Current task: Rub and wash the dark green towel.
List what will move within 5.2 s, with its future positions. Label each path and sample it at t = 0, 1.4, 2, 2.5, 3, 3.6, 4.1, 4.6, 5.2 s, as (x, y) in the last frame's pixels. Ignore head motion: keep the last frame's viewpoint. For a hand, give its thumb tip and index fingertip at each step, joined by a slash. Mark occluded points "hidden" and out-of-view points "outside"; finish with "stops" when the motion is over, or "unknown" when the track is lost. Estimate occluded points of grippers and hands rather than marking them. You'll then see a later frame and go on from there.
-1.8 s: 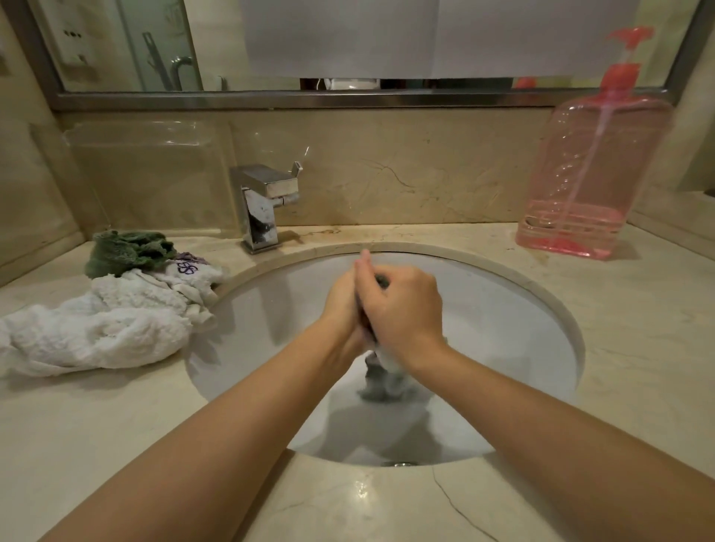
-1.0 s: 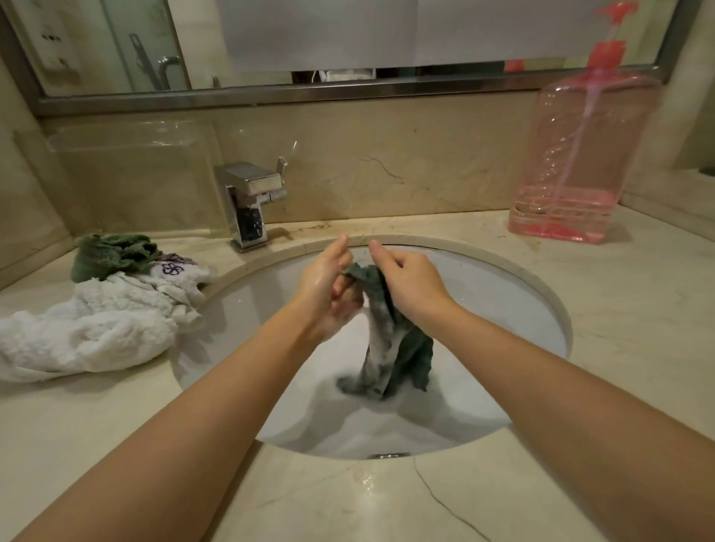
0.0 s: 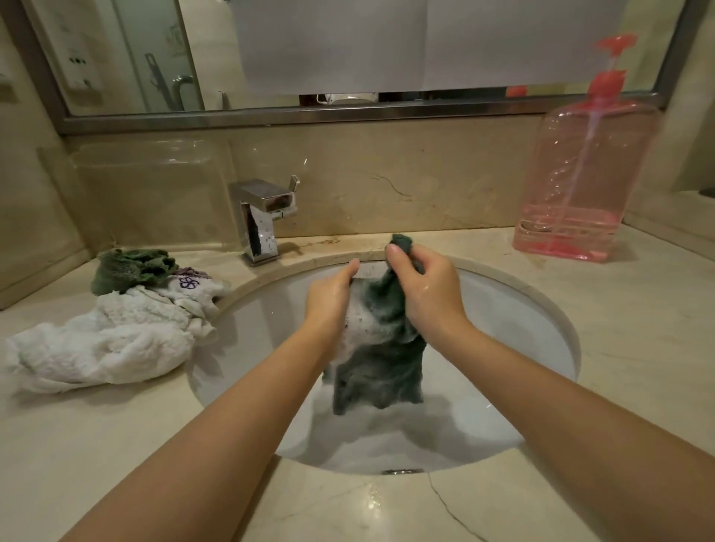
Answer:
dark green towel: (378, 341) (364, 387) (388, 334) (377, 336) (373, 337) (379, 346) (365, 367) stops
left hand: (364, 257)/(372, 284) (345, 286)/(358, 289) (377, 268)/(394, 314) (353, 261)/(358, 288) (367, 273)/(361, 321) (370, 263)/(390, 288) (358, 272)/(381, 285) (364, 276)/(380, 291) (355, 267)/(381, 303)
right hand: (387, 243)/(381, 267) (337, 279)/(336, 296) (423, 241)/(417, 269) (372, 275)/(369, 317) (382, 268)/(380, 307) (365, 249)/(370, 294) (350, 269)/(354, 304) (351, 265)/(357, 309) (335, 271)/(343, 306)

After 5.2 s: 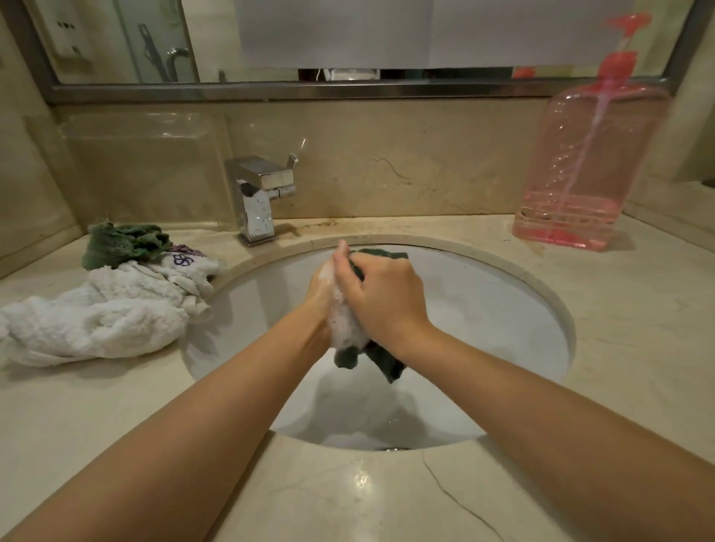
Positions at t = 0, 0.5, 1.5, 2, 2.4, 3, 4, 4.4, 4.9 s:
dark green towel: (363, 346) (343, 297) (378, 307) (364, 341) (364, 320) (402, 302) (355, 321) (378, 318) (370, 331)
left hand: (353, 248)/(379, 284) (317, 216)/(362, 263) (357, 237)/(364, 270) (363, 253)/(379, 275) (359, 245)/(382, 269) (414, 260)/(400, 294) (368, 232)/(384, 275) (371, 254)/(378, 265) (395, 247)/(400, 257)
right hand: (332, 251)/(340, 287) (354, 311)/(360, 321) (362, 250)/(360, 275) (360, 237)/(373, 282) (365, 232)/(369, 279) (439, 228)/(427, 255) (339, 235)/(358, 282) (374, 234)/(383, 273) (357, 234)/(364, 275)

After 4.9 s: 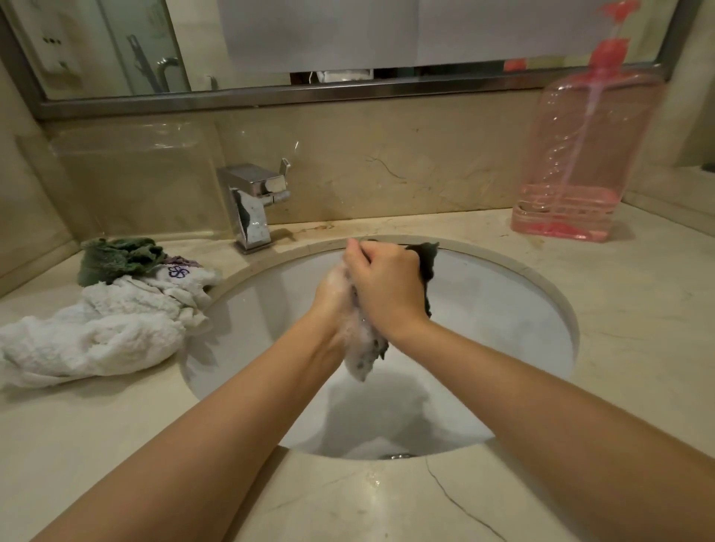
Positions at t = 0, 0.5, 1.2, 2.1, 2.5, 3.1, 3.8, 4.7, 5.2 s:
dark green towel: (369, 335) (374, 301) (375, 298) (388, 319) (381, 334) (366, 362) (374, 322) (369, 326) (383, 322)
left hand: (391, 249)/(397, 259) (369, 244)/(404, 282) (371, 270)/(364, 282) (376, 272)/(364, 324) (358, 266)/(369, 292) (350, 267)/(371, 275) (352, 258)/(362, 280) (359, 255)/(372, 271) (373, 262)/(352, 313)
right hand: (352, 237)/(360, 280) (401, 253)/(412, 282) (394, 255)/(391, 261) (411, 239)/(412, 274) (361, 247)/(380, 287) (345, 254)/(354, 294) (397, 257)/(402, 287) (394, 276)/(394, 303) (430, 232)/(417, 261)

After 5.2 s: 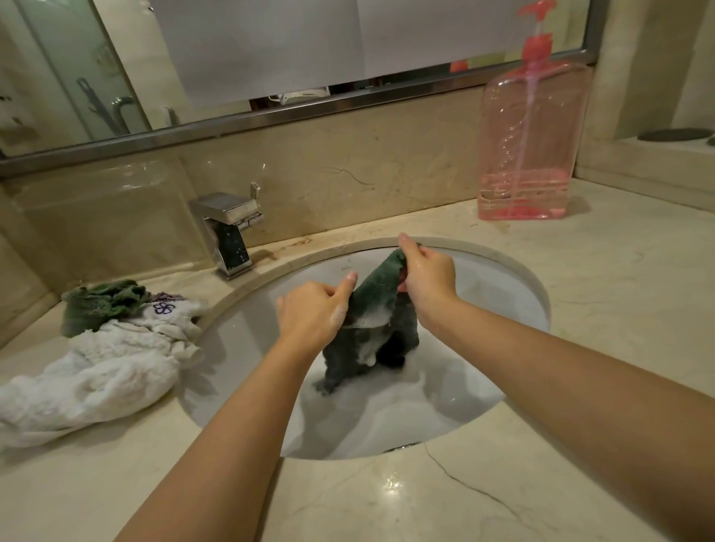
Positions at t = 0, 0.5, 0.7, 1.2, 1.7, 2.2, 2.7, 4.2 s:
dark green towel: (371, 324) (377, 312) (379, 319) (358, 340) (359, 335) (403, 369) (373, 366) (365, 328)
left hand: (353, 269)/(341, 320) (385, 314)/(379, 304) (369, 311)/(369, 310) (324, 320)/(337, 319) (346, 264)/(346, 282) (356, 273)/(373, 280) (337, 291)/(358, 289) (309, 257)/(317, 269)
right hand: (402, 233)/(394, 262) (383, 245)/(376, 251) (405, 240)/(402, 248) (409, 309)/(420, 313) (350, 276)/(351, 304) (348, 241)/(356, 277) (345, 266)/(345, 292) (362, 286)/(374, 298)

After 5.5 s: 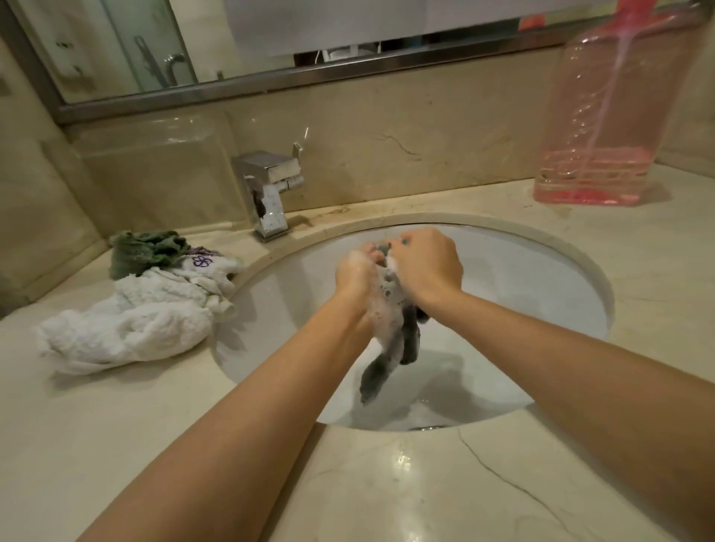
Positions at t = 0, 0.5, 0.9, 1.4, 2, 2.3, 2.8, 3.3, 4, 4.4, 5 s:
dark green towel: (393, 324) (404, 297) (424, 267) (378, 257) (417, 272) (399, 273) (386, 240) (385, 228) (397, 275) (386, 287) (328, 246)
left hand: (383, 258)/(402, 261) (381, 242)/(376, 266) (405, 301)/(404, 306) (364, 233)/(387, 228) (390, 281)/(417, 207) (388, 280)/(396, 219) (369, 246)/(374, 246) (387, 242)/(381, 236) (368, 259)/(386, 239) (369, 289)/(369, 291) (345, 270)/(334, 262)
right hand: (397, 237)/(399, 264) (451, 213)/(441, 243) (448, 190)/(437, 207) (398, 222)/(360, 274) (396, 250)/(385, 254) (393, 315)/(390, 271) (399, 226)/(393, 229) (407, 226)/(402, 228) (391, 256)/(377, 275) (396, 302)/(407, 301) (355, 254)/(344, 241)

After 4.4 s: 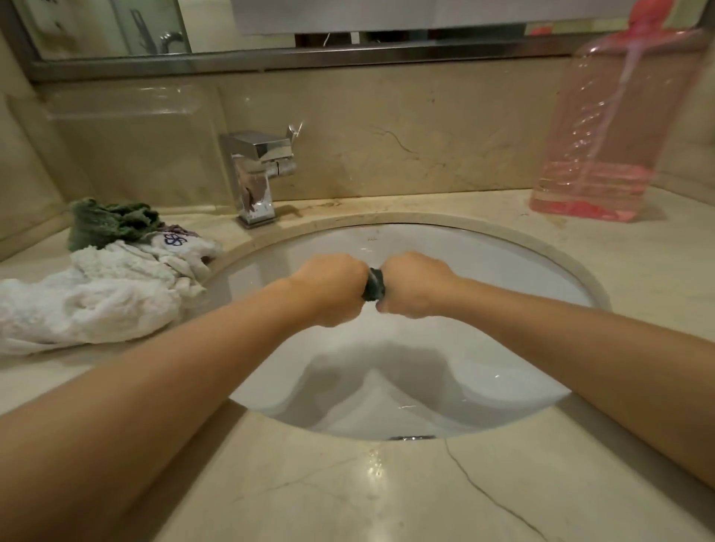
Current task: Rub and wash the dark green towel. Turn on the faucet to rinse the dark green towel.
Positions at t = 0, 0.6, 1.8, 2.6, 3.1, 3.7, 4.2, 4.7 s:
dark green towel: (374, 284) (316, 237) (285, 202) (296, 218) (302, 246) (308, 263) (274, 247) (286, 255)
left hand: (356, 285)/(356, 287) (332, 263)/(321, 253) (272, 220)/(261, 200) (269, 197)/(274, 194) (265, 217)/(275, 229) (309, 198)/(305, 223) (258, 197)/(258, 203) (261, 192)/(270, 212)
right hand: (383, 301)/(396, 300) (344, 247)/(333, 233) (305, 197)/(311, 171) (260, 208)/(260, 229) (302, 222)/(287, 241) (301, 214)/(288, 245) (279, 222)/(268, 244) (272, 211)/(264, 236)

